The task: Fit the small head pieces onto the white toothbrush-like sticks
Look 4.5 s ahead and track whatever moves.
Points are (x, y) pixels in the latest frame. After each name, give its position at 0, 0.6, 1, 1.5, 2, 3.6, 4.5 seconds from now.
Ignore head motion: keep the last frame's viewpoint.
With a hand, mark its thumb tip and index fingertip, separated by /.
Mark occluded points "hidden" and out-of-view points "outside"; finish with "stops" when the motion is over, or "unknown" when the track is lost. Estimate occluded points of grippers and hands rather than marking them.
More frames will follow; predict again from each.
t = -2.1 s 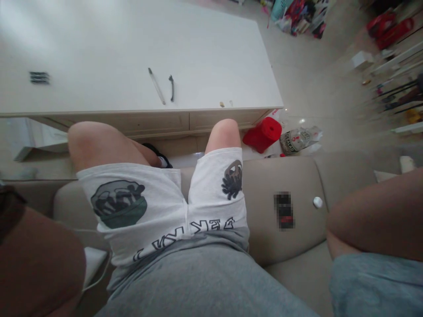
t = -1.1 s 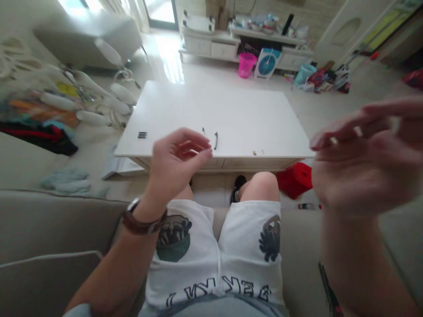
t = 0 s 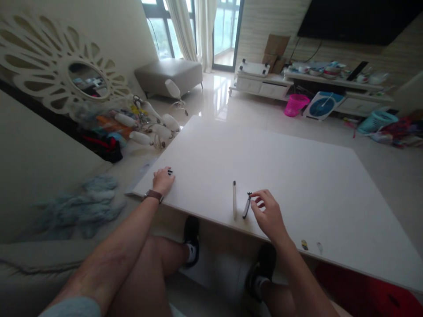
clear tray of black razor heads: (169, 171) (237, 203) (247, 201) (244, 201) (243, 201) hidden (165, 181)
small black razor head: hidden hidden hidden hidden hidden (222, 216) (242, 202)
left hand: (173, 176)/(170, 169) (242, 214)/(246, 192) (258, 203)/(257, 202) (251, 205)/(251, 202) (248, 206)/(251, 203) (192, 181)/(180, 178) (246, 203)/(246, 205)
right hand: (253, 201)/(250, 199) (247, 207)/(245, 203) (256, 202)/(253, 199) (250, 202)/(246, 199) (248, 203)/(248, 203) (225, 218)/(219, 218) unknown

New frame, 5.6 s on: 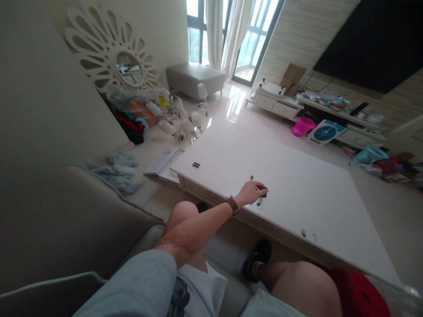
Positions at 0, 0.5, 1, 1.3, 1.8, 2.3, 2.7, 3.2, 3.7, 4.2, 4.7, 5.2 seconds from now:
small black razor head: (264, 195) (266, 193) (270, 189) (275, 185) (284, 179) (291, 183) (289, 178) (283, 181) stops
black and grey razor handle: (260, 200) (260, 200) (260, 200) (260, 200) (260, 200) (268, 195) (275, 188) (270, 180) (274, 187) (275, 183) (277, 181) (280, 183)
left hand: (268, 191)/(268, 192) (268, 191)/(267, 190) (269, 189)/(266, 187) (275, 185)/(270, 185) (264, 190)/(260, 191) (267, 200)/(266, 199) (279, 190)/(276, 187) (274, 184)/(274, 183) (281, 183)/(279, 185) (281, 182)/(279, 187) (282, 180)/(281, 184) (284, 182)/(284, 187)

